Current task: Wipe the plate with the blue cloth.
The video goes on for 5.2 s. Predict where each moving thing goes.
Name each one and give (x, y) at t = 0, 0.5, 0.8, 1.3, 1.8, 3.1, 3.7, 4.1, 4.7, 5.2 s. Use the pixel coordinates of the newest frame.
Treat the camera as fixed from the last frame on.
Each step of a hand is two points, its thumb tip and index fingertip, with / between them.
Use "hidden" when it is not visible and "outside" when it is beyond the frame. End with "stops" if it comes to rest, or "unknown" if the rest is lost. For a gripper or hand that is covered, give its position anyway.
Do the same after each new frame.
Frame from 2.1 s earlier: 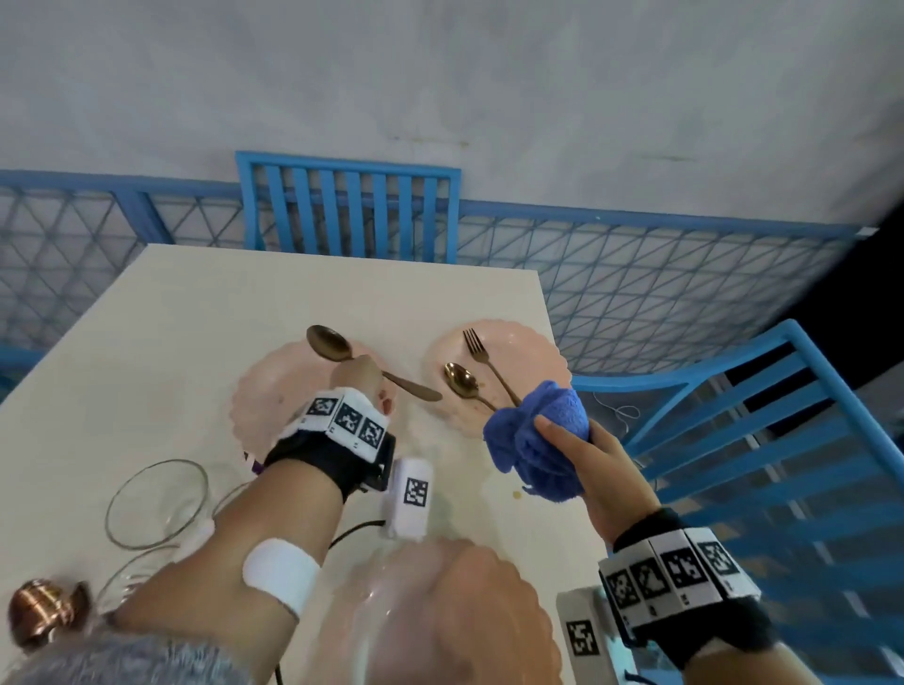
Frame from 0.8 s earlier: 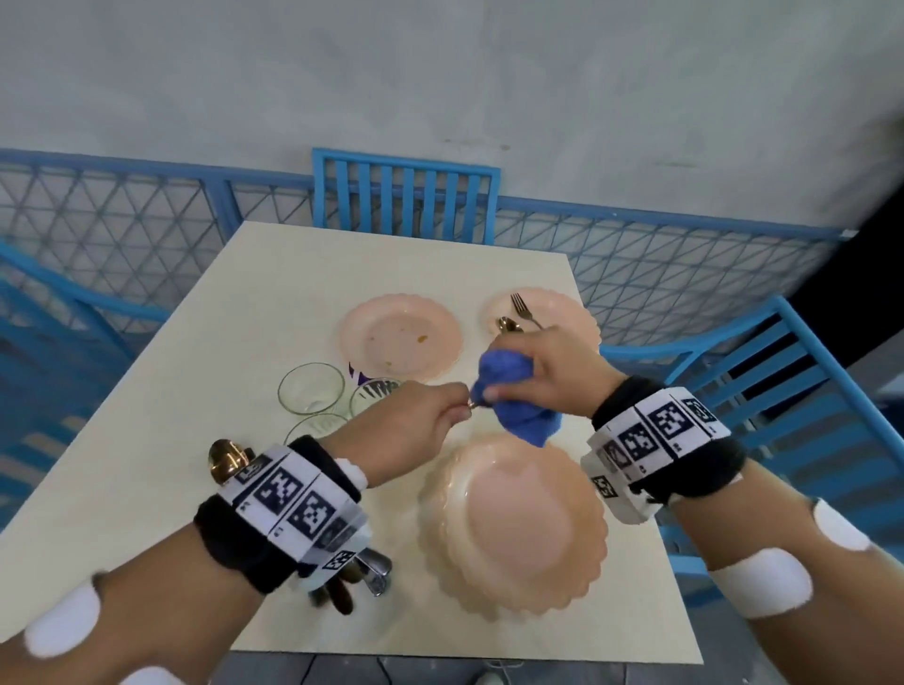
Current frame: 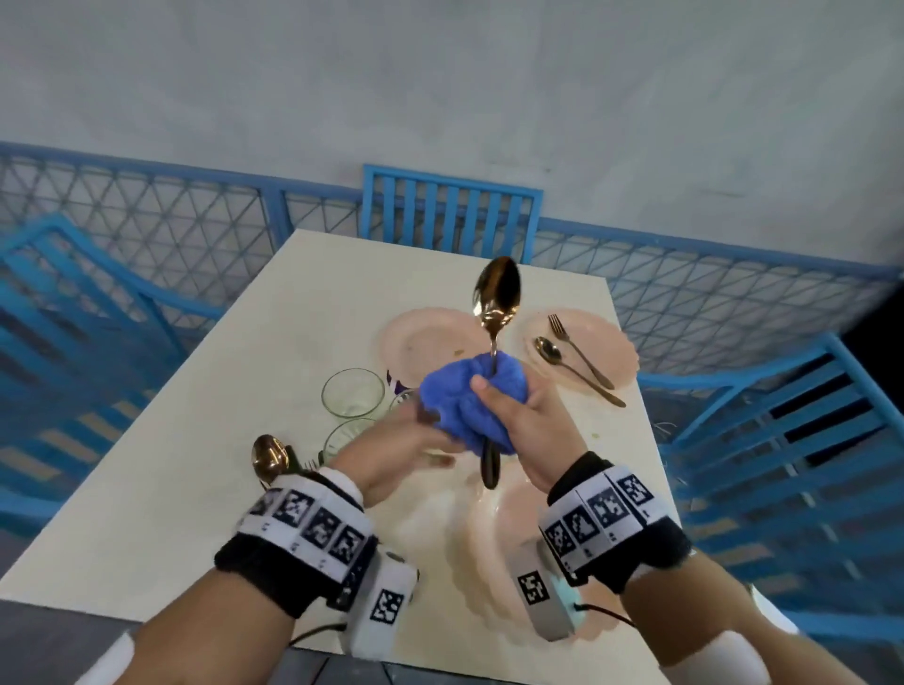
blue cloth: (470, 401) (444, 475) (454, 521) (458, 400) (506, 398) (498, 515) (527, 409) (525, 357) (541, 374) (557, 310)
gold spoon: (493, 367) (429, 389) (383, 374) (462, 440) (405, 472) (342, 519) (366, 516) stops
pink scalloped plate: (435, 347) (435, 347) (435, 347) (435, 347) (435, 347) (435, 347) (435, 347) (435, 347) (438, 339) (500, 336)
left hand: (471, 429)/(479, 406) (415, 359)/(433, 374) (380, 367)/(393, 372) (463, 420)/(471, 450) (402, 469)/(403, 498) (333, 516)/(344, 522) (315, 366)/(310, 382) (364, 330)/(355, 336) (399, 310)/(395, 314) (447, 284)/(459, 297)
right hand: (474, 376)/(467, 369) (426, 428)/(422, 432) (418, 475)/(419, 481) (452, 372)/(469, 370) (512, 350)/(516, 351) (473, 475)/(473, 463) (539, 357)/(528, 365) (541, 312)/(533, 324) (546, 324)/(553, 342) (529, 302)/(554, 296)

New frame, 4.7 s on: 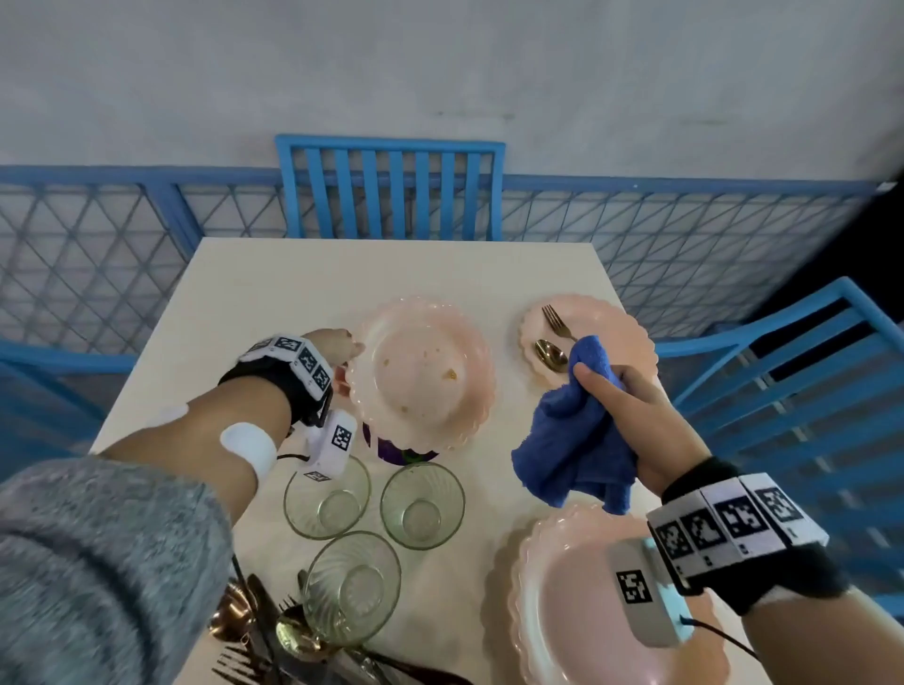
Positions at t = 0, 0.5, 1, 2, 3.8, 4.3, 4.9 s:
blue cloth: (576, 431) (588, 344) (633, 618) outside (833, 463) (811, 438) (701, 410)
gold spoon: (562, 362) (562, 362) (562, 362) (562, 362) (562, 362) (586, 366) (692, 462)
pink scalloped plate: (420, 374) (507, 380) (584, 452) (650, 504) (602, 621) stops
left hand: (362, 349)/(357, 349) (429, 326)/(447, 337) (496, 423)/(516, 420) (581, 479)/(589, 457) (642, 406)/(659, 416) (632, 409)/(653, 401) (712, 524)/(744, 554)
right hand: (575, 365)/(581, 379) (552, 344)/(577, 320) (594, 533)/(597, 540) (646, 670)/(654, 672) (882, 434)/(856, 418) (835, 414)/(824, 402) (730, 378)/(747, 354)

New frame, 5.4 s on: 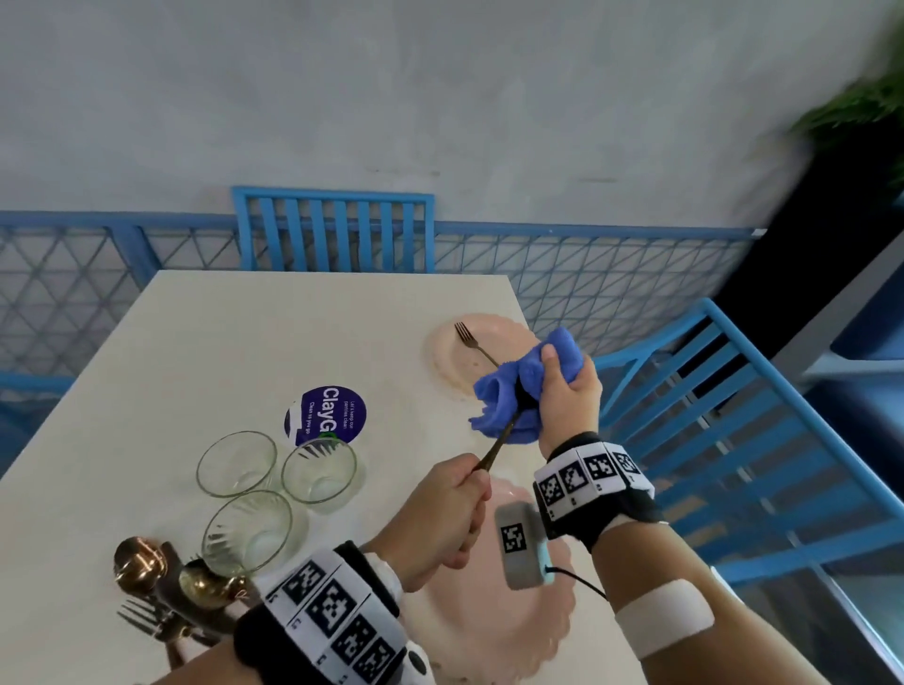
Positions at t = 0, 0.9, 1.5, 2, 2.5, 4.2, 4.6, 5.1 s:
blue cloth: (523, 387) (432, 484) (481, 553) (443, 470) (446, 424) (634, 412) (637, 409) (563, 394)
gold spoon: (501, 438) (427, 422) (400, 442) (403, 530) (251, 633) hidden hidden hidden
gold fork: (480, 349) (480, 349) (480, 349) (480, 349) (480, 349) (480, 349) (489, 351) (502, 346)
left hand: (479, 474)/(484, 495) (411, 366)/(442, 381) (391, 425)/(406, 437) (418, 495)/(424, 531) (252, 592)/(273, 632) (555, 340)/(542, 356) (527, 363)/(523, 375) (513, 367)/(512, 372)
right hand: (548, 346)/(548, 352) (418, 440)/(420, 448) (426, 518)/(443, 518) (419, 439)/(444, 399) (435, 388)/(442, 390) (633, 371)/(639, 376) (635, 371)/(640, 376) (590, 348)/(569, 356)

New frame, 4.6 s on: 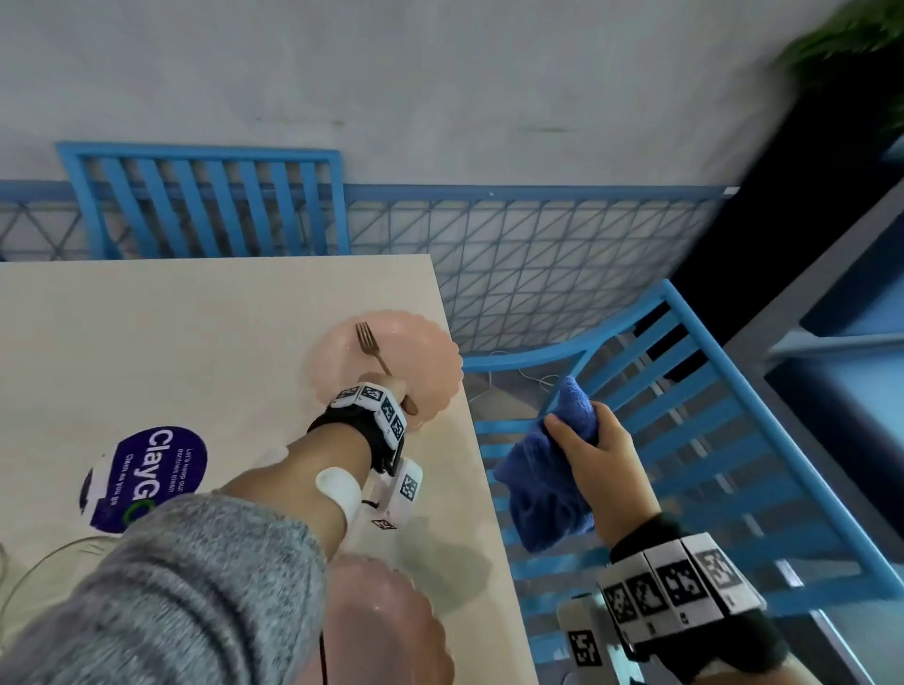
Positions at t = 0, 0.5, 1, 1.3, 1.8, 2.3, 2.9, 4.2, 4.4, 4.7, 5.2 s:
blue cloth: (548, 469) (440, 458) (317, 474) (309, 486) (210, 543) (179, 684) outside (184, 512) (231, 519) outside outside
gold fork: (384, 366) (363, 383) (327, 501) (330, 503) (282, 489) (265, 548) (267, 509) (203, 603) (121, 595) (79, 578) outside
left hand: (418, 391)/(416, 405) (353, 435)/(341, 450) (262, 601)/(223, 648) (253, 621)/(208, 675) (222, 602)/(229, 629) (177, 487)/(222, 501) (221, 500)/(236, 551) (145, 630)/outside (34, 618)/outside outside/(1, 664) outside
right hand: (548, 413)/(556, 419) (477, 392)/(453, 399) (351, 392)/(365, 386) (336, 398)/(348, 415) (241, 487)/(230, 495) (154, 567)/(167, 580) (204, 619)/(225, 635) (179, 433)/(211, 428) (203, 424)/(248, 404) outside outside

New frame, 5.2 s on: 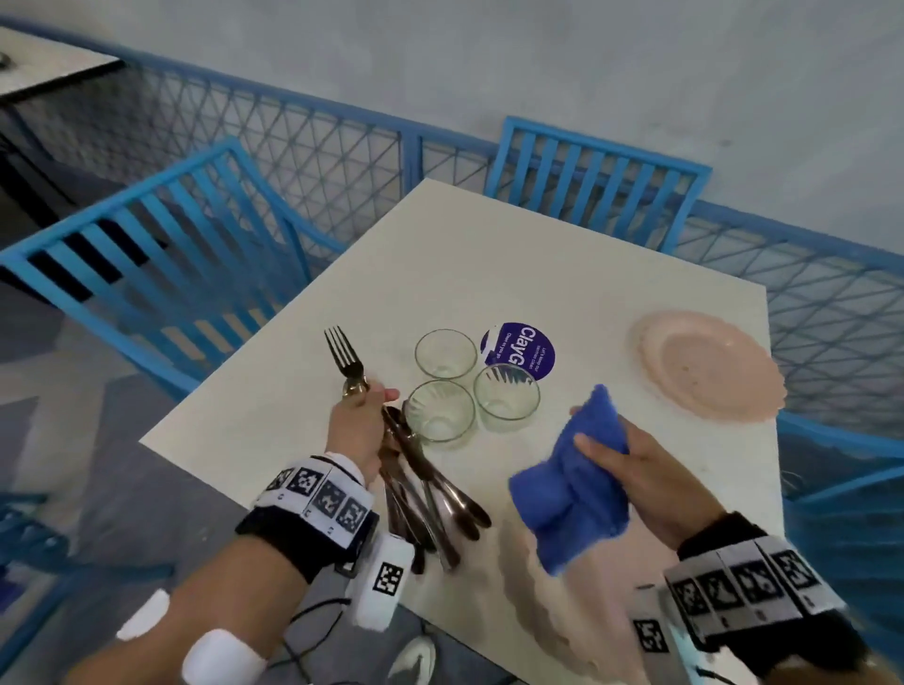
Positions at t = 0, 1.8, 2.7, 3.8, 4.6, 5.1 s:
blue cloth: (573, 484) outside (858, 408) (875, 448) (769, 502) (881, 464)
pink scalloped plate: (710, 366) (731, 359) (727, 401) (749, 387) (735, 415) (740, 436)
left hand: (380, 382)/(402, 396) (668, 363)/(649, 358) (655, 328)/(665, 361) (660, 292)/(686, 319) (657, 329)/(672, 357) (647, 340)/(677, 363)
right hand: (563, 441)/(560, 423) outside (743, 411)/(788, 388) (776, 472)/(780, 414) (634, 480)/(631, 418) (822, 446)/(842, 400)

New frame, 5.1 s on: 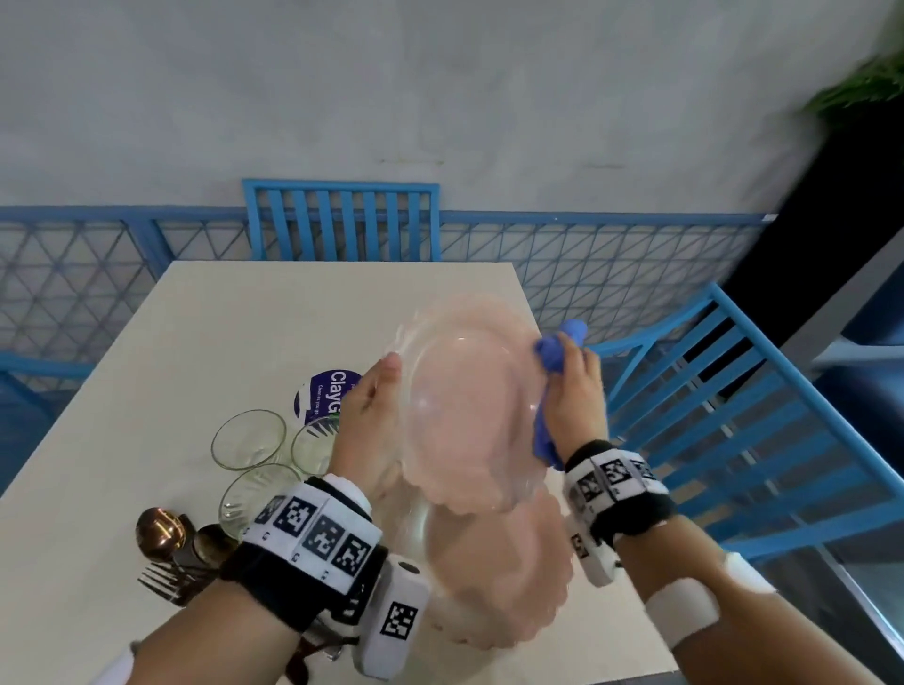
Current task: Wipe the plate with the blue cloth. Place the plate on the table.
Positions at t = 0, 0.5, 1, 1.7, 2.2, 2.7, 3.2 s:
blue cloth: (555, 381) (513, 420) (503, 563) (619, 583) stops
pink scalloped plate: (489, 559) (489, 559) (489, 559) (489, 559) (484, 542) (483, 510) (533, 387)
pink scalloped plate: (472, 405) (463, 404) (443, 390) (435, 371) (410, 366) (390, 363) (390, 353)
pink scalloped plate: hidden hidden hidden hidden (481, 548) (477, 517) (528, 390)
left hand: (396, 355)/(426, 364) (382, 357)/(411, 366) (362, 362)/(376, 365) (348, 355)/(366, 358) (328, 355)/(346, 349) (307, 345)/(324, 340) (301, 327)/(331, 336)
right hand: (558, 375)/(556, 337) (502, 437)/(497, 392) (462, 529)/(444, 508) (589, 578)/(603, 553) (539, 586)/(559, 601) (557, 520)/(548, 512) (629, 323)/(608, 310)

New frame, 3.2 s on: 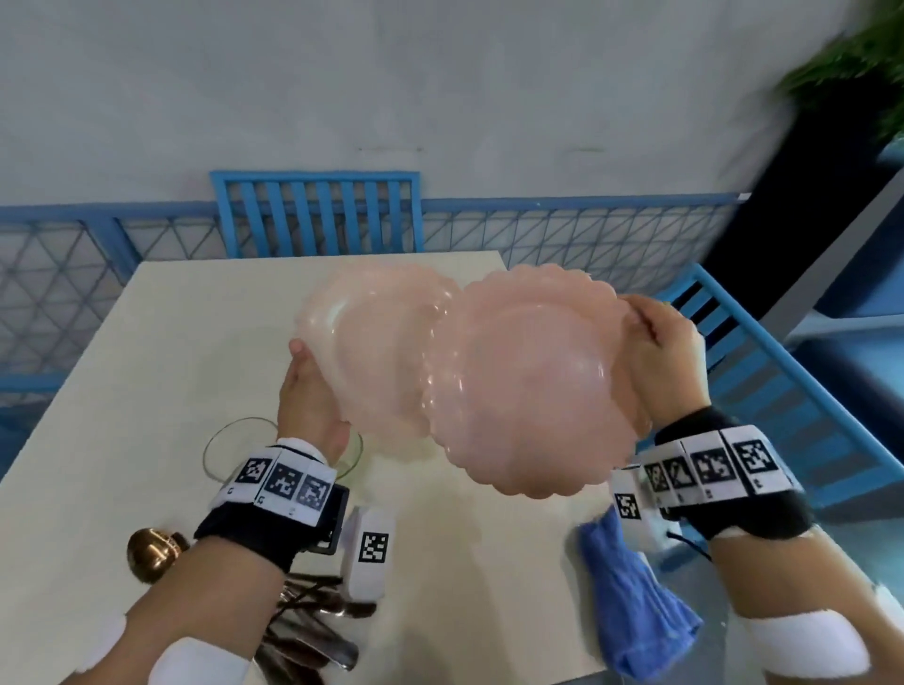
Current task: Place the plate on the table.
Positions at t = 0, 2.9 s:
pink scalloped plate: (537, 380) (439, 348)
pink scalloped plate: (388, 353) (312, 298)
left hand: (294, 331)/(325, 338) (213, 280)/(242, 283)
right hand: (635, 312)/(612, 300) (398, 277)/(391, 300)

